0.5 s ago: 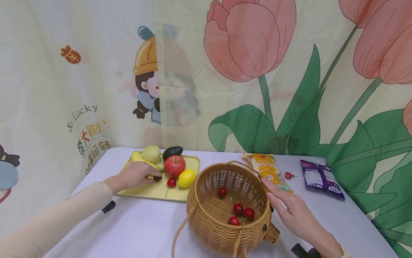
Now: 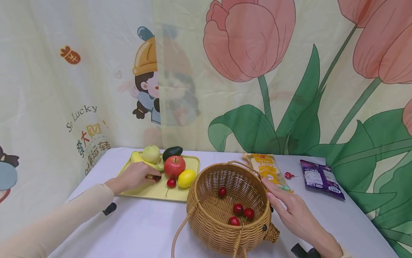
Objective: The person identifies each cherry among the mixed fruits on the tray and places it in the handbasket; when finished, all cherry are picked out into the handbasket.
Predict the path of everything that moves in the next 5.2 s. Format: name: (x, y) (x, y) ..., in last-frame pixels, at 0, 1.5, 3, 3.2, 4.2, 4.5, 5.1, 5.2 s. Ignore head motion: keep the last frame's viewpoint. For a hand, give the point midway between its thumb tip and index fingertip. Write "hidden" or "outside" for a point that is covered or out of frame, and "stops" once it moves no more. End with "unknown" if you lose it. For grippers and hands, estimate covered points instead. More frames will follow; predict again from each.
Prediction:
dark red cherry: (157, 178) (168, 164) (243, 186) (246, 194) (229, 211) stops
left hand: (156, 181) (167, 167) (245, 189) (247, 196) (247, 197) (249, 199) (245, 173) (230, 165)

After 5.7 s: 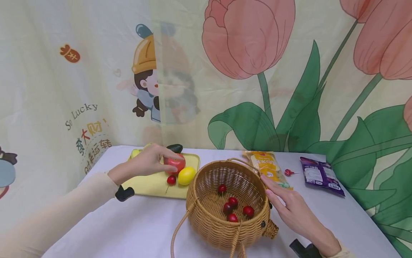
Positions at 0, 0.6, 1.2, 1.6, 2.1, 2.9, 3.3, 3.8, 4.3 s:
bright red cherry: (171, 181) (171, 181) (172, 180) (172, 180) (172, 180) (160, 173) (183, 164) (216, 169) (241, 180)
left hand: (178, 166) (165, 182) (172, 182) (173, 182) (173, 181) (159, 175) (180, 166) (217, 170) (242, 182)

